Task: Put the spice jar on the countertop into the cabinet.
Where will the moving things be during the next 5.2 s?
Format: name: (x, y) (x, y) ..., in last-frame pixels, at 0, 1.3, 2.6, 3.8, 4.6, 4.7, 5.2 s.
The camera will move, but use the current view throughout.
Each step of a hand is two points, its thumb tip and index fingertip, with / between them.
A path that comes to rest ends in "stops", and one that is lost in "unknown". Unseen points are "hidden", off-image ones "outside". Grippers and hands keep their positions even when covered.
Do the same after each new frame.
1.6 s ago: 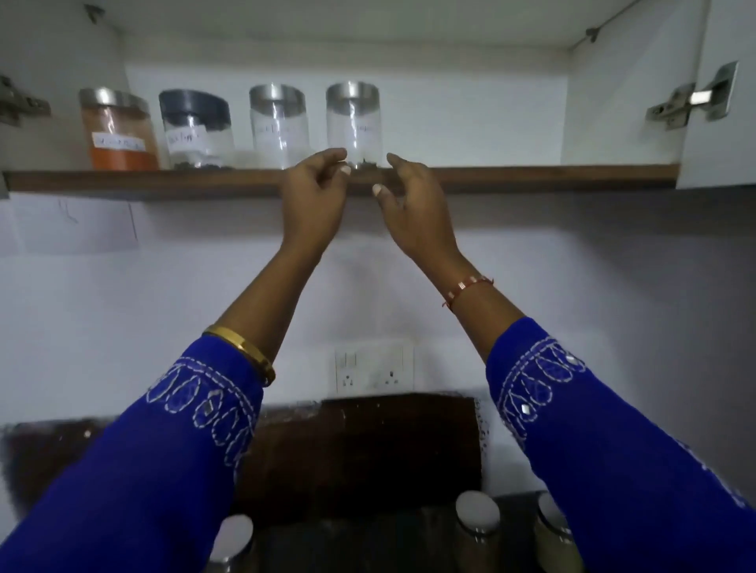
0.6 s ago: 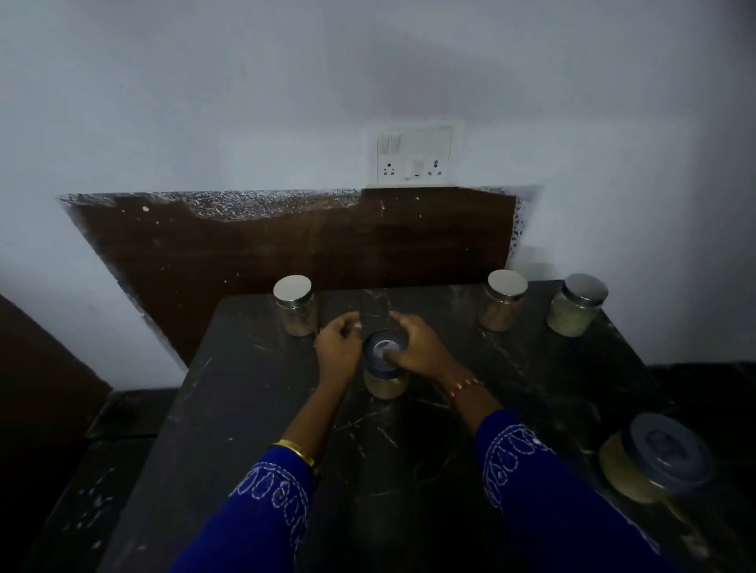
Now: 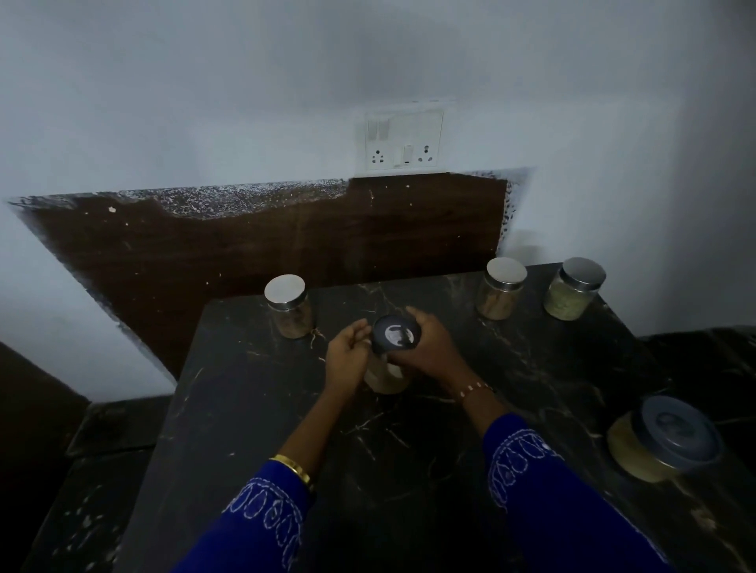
grey-lidded garam masala jar: (391, 352) (416, 280) outside outside outside outside outside
left hand: (364, 342)/(361, 322) (372, 254)/(408, 263) outside outside outside outside (651, 32)/outside
right hand: (385, 357)/(408, 304) (413, 259)/(451, 215) outside outside outside outside (692, 26)/outside

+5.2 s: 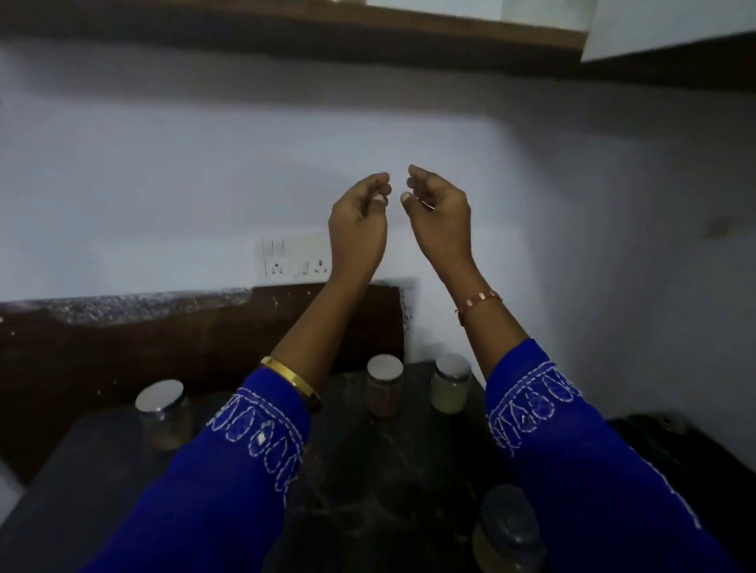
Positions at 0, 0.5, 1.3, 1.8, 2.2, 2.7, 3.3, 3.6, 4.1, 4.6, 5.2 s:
grey-lidded coriander powder jar: (508, 534) (508, 534) (505, 515) (494, 414) (446, 363) (382, 334) (375, 306) (400, 232) outside outside outside
left hand: (374, 198)/(383, 178) (470, 364)/(478, 346) (475, 494)/(481, 479) (534, 455)/(483, 376) (463, 376)/(454, 358) (351, 329)/(388, 326) (347, 308)/(367, 307) (373, 228)/(374, 228) outside/(436, 2) outside outside
right hand: (405, 195)/(412, 167) (499, 361)/(498, 341) (498, 524)/(500, 454) (477, 365)/(478, 372) (470, 343)/(458, 340) (409, 337)/(410, 308) (393, 313)/(395, 299) (417, 239)/(419, 226) (473, 11)/(470, 10) outside outside

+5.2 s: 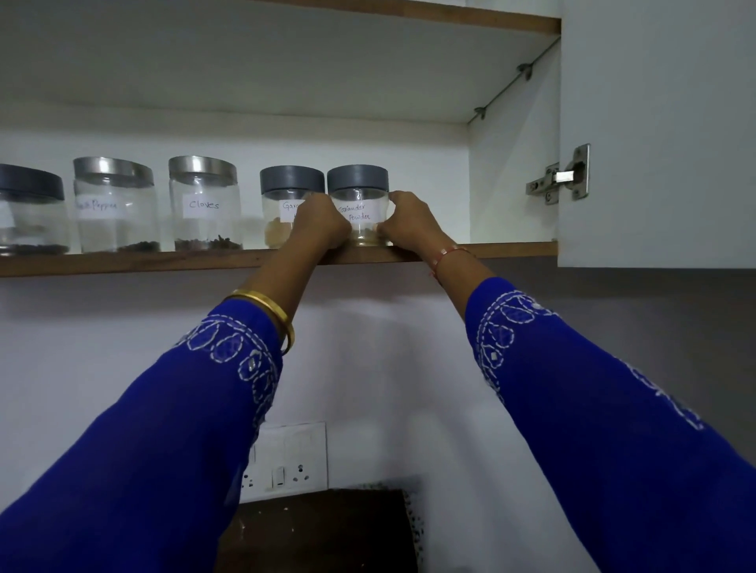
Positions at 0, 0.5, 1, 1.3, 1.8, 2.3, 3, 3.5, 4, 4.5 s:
steel-lidded jar of green fennel seeds: outside outside outside outside outside outside outside outside (390, 539) (363, 532)
left hand: (341, 228)/(330, 209) (338, 223)/(339, 204) (410, 486)/(408, 450) outside outside outside outside outside/(388, 566) outside (313, 528)/(381, 524)
right hand: (380, 224)/(381, 206) (387, 236)/(393, 201) (428, 482)/(437, 423) outside/(490, 559) outside outside outside outside/(453, 538) outside/(426, 542) outside/(409, 540)

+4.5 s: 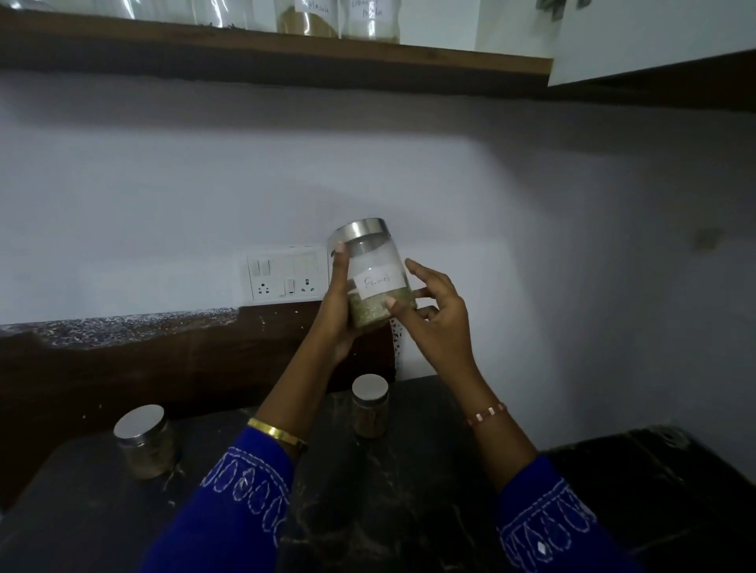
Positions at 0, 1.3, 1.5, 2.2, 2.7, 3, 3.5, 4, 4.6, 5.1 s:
steel-lidded jar of green fennel seeds: (371, 274) outside outside (436, 6) (429, 5) stops
steel-lidded cinnamon jar: (370, 405) (370, 405) (370, 405) (370, 405) (370, 405) (370, 405) (370, 405) (370, 405) (369, 403) (373, 333)
left hand: (344, 246)/(386, 263) outside outside (428, 23)/(425, 6) (411, 14)/outside (409, 42)/(414, 23) (363, 248)/(370, 236) (345, 365)/(345, 356) (352, 394)/(352, 384) (392, 347)/(359, 315)
right hand: (387, 296)/(407, 258) outside outside (440, 7)/(444, 16) (453, 20)/(458, 7) (452, 61)/(455, 42) (396, 256)/(398, 242) (365, 381)/(373, 359) (361, 398)/(375, 365) (362, 314)/(383, 293)

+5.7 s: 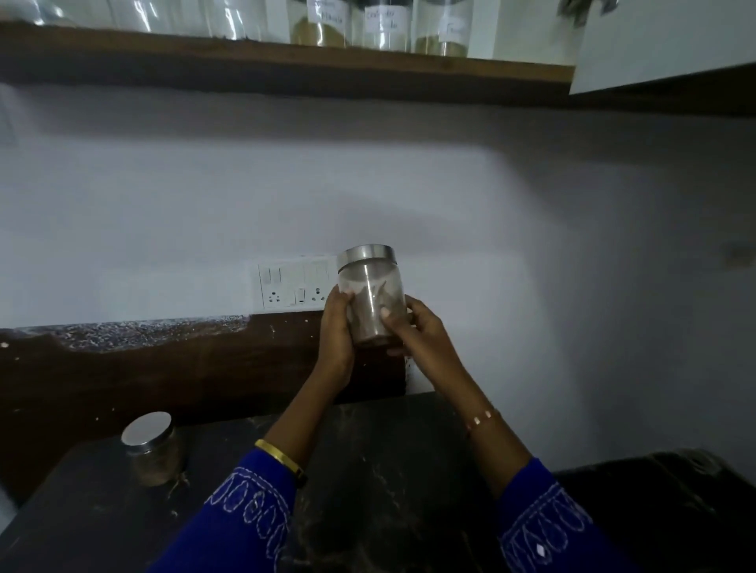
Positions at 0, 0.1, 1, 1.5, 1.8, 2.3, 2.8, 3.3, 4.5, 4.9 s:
steel-lidded cinnamon jar: (372, 295) (375, 292) (388, 268) (423, 158) (484, 4) outside (503, 14) (495, 18) (483, 21) (483, 21)
left hand: (355, 286)/(366, 285) (348, 281)/(376, 286) (374, 243)/(395, 254) (398, 152)/(406, 155) (462, 24)/(449, 17) (495, 24)/(489, 8) (480, 37)/(484, 47) (472, 40)/(486, 48) (282, 224)/(292, 207) (129, 352)/(144, 333)
right hand: (384, 308)/(387, 294) (383, 306)/(402, 282) (396, 279)/(408, 254) (429, 176)/(441, 158) (491, 26)/(507, 11) (509, 10)/outside (500, 29)/(521, 15) (501, 39)/(515, 27) (339, 231)/(344, 210) (203, 355)/(218, 335)

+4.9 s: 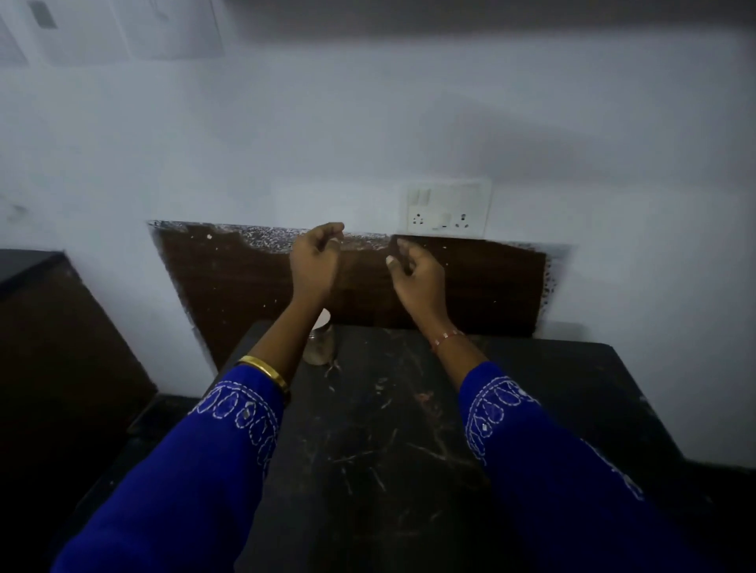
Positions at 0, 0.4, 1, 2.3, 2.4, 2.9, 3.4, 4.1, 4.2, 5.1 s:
steel-lidded cinnamon jar: (319, 338) (319, 338) (314, 335) (506, 167) (513, 158) (568, 107) (609, 46) outside outside outside
left hand: (331, 245)/(341, 231) (286, 289)/(292, 278) (289, 333)/(294, 322) (492, 159)/(505, 164) (493, 144)/(513, 153) (514, 102)/(529, 109) (572, 58)/(566, 42) outside outside outside
right hand: (389, 259)/(398, 243) (331, 307)/(345, 286) (299, 334)/(318, 301) (536, 171)/(520, 158) (544, 181)/(538, 146) (571, 137)/(625, 82) (606, 81)/(665, 21) outside outside outside

